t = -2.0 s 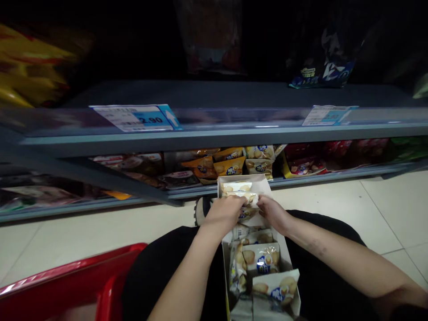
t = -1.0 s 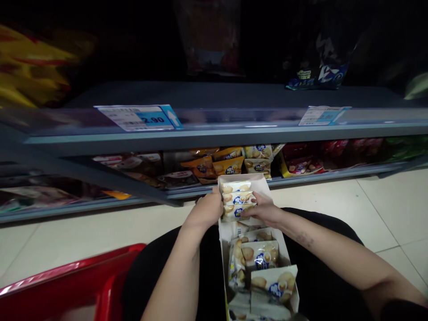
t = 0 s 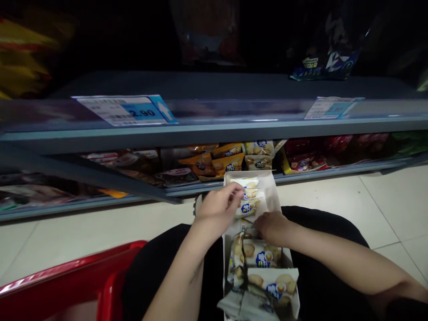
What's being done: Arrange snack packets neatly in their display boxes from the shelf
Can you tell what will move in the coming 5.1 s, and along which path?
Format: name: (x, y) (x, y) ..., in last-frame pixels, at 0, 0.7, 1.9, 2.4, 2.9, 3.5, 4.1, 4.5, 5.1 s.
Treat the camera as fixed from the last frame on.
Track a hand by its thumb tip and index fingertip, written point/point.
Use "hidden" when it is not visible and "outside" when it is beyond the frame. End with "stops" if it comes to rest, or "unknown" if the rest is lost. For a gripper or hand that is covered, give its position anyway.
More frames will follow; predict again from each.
cream snack packet with blue logo: (255, 233) (264, 234) (249, 184) (245, 187) (243, 181) (249, 194) (248, 207) hidden hidden
cream snack packet with blue logo: hidden hidden (256, 221) (256, 221) (256, 221) (256, 221) (257, 221) (272, 207) (252, 202)
left hand: (240, 196)/(243, 198) (245, 229)/(250, 219) (232, 178)/(227, 168) (222, 175)/(226, 182) (219, 175)/(223, 179) (237, 187)/(232, 170) (234, 213)/(241, 211) (239, 211)/(245, 213) (243, 210)/(245, 194)
right hand: (263, 232)/(259, 233) (272, 227)/(271, 230) (261, 188)/(255, 175) (257, 199)/(255, 197) (264, 193)/(266, 191) (274, 190)/(270, 190) (270, 227)/(270, 223) (285, 211)/(285, 212) (263, 199)/(260, 197)

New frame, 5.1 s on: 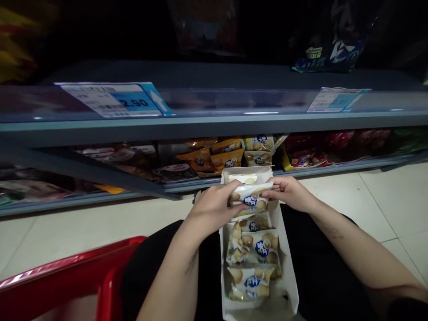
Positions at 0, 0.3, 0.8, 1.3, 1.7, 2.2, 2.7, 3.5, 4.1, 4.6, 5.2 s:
cream snack packet with blue logo: (251, 198) (246, 210) (251, 212) (246, 214) (248, 211) hidden hidden hidden hidden hidden hidden
cream snack packet with blue logo: (261, 248) (261, 248) (261, 250) (261, 265) (263, 262) (261, 244) (255, 240) (250, 228) (249, 232) (247, 228) (247, 229)
cream snack packet with blue logo: (235, 245) (235, 245) (235, 245) (235, 245) (235, 245) (235, 245) (235, 245) (235, 245) (235, 245) (251, 253) (249, 249)
left hand: (242, 206)/(244, 190) (226, 213)/(235, 209) (234, 215)/(241, 207) (226, 214)/(235, 205) (226, 223)/(238, 216) (238, 230)/(243, 222) (235, 222)/(240, 227) (231, 217)/(237, 217) (222, 230)/(223, 231) (236, 257)/(232, 273) (240, 210)/(242, 211)
right hand: (263, 195)/(260, 193) (267, 223)/(267, 226) (255, 258)/(254, 226) (268, 276)/(256, 239) (273, 250)/(253, 237) (271, 235)/(259, 226) (266, 226)/(266, 224) (267, 240)/(268, 234) (272, 244)/(272, 241) (270, 244)/(266, 252) (277, 237)/(270, 241)

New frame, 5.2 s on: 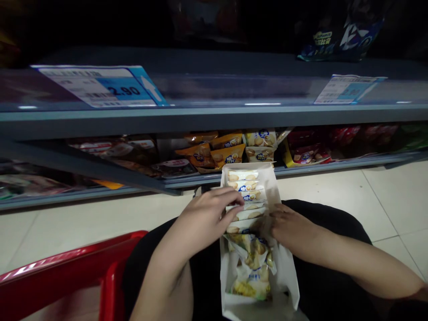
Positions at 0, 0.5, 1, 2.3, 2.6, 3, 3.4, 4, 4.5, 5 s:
white cardboard display box: (256, 240) (256, 241) (257, 242) (257, 243) (258, 239) (265, 237) (266, 237) (267, 242) stops
cream snack packet with blue logo: (251, 250) (251, 250) (251, 250) (202, 202) (204, 195) (217, 207) (214, 201) (236, 197) (238, 191) (246, 186)
left hand: (241, 207)/(243, 208) (227, 191)/(221, 195) (234, 197)/(228, 198) (205, 182)/(210, 181) (202, 174)/(207, 175) (220, 188)/(226, 186) (218, 183)/(223, 183) (236, 185)/(236, 187) (237, 176)/(239, 179) (233, 169)/(236, 170)
right hand: (278, 235)/(271, 239) (267, 179)/(250, 182) (264, 184)/(247, 196) (259, 179)/(257, 181) (274, 193)/(278, 198) (277, 184)/(279, 190) (278, 183)/(280, 193) (259, 191)/(256, 191) (260, 190)/(261, 188) (269, 181)/(271, 179)

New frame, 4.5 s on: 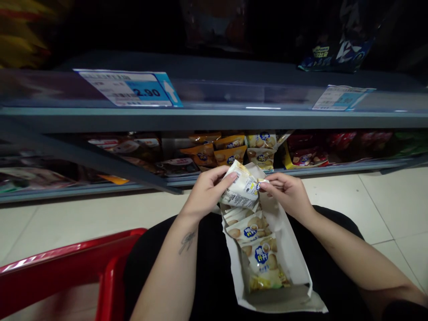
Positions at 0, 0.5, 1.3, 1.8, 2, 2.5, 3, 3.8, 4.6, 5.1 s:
cream snack packet with blue logo: (241, 186) (248, 182) (247, 183) (279, 172) (276, 180) (254, 188) (236, 209) hidden (251, 242) (251, 242)
cream snack packet with blue logo: (264, 263) (264, 263) (264, 263) (264, 263) (264, 263) (264, 263) (263, 268) (282, 235) (266, 208) (249, 192)
left hand: (239, 174)/(241, 177) (235, 167)/(238, 169) (234, 167)/(237, 170) (276, 205)/(284, 195) (261, 186)/(263, 175) (239, 183)/(235, 181) (218, 208)/(213, 209) unknown
right hand: (260, 187)/(261, 186) (269, 179)/(271, 178) (267, 185)/(269, 190) (300, 156)/(271, 166) (280, 167)/(271, 167) (264, 189)/(262, 174) (263, 260)/(255, 242) (297, 227)/(302, 222) (278, 199)/(281, 190) (267, 209)/(272, 205)

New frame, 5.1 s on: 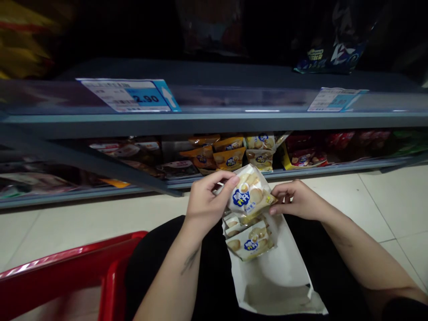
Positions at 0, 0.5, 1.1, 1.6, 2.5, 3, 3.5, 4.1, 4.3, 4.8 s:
cream snack packet with blue logo: (247, 193) (240, 195) (257, 254) (255, 255) (253, 259) stops
cream snack packet with blue logo: (260, 142) (260, 142) (260, 142) (260, 142) (260, 142) (285, 141) (246, 187) (239, 195) (246, 243) (256, 272)
left hand: (238, 179)/(239, 183) (220, 177)/(220, 184) (251, 244)/(251, 250) (236, 249)/(243, 252) (245, 218)/(243, 211) (241, 208)/(239, 201) (237, 182)/(236, 181) (222, 177)/(224, 176) (240, 218)/(242, 218) (246, 259)/(252, 265)

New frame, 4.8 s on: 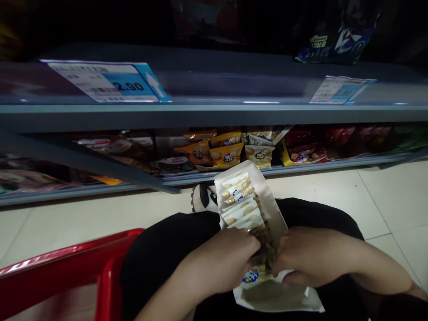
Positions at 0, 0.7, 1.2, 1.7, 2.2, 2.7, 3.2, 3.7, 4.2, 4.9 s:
cream snack packet with blue logo: (259, 156) (259, 156) (263, 153) (250, 181) (236, 203) (251, 251) (262, 287) (249, 285) stops
left hand: (244, 258)/(251, 263) (226, 208)/(220, 215) (229, 199)/(228, 198) (230, 181)/(236, 178) (199, 179)/(205, 182) unknown
right hand: (287, 288)/(281, 284) (281, 148)/(279, 149) (281, 154)/(276, 153) (268, 196)/(270, 188) (265, 217)/(270, 218) (331, 300)/(318, 280) unknown

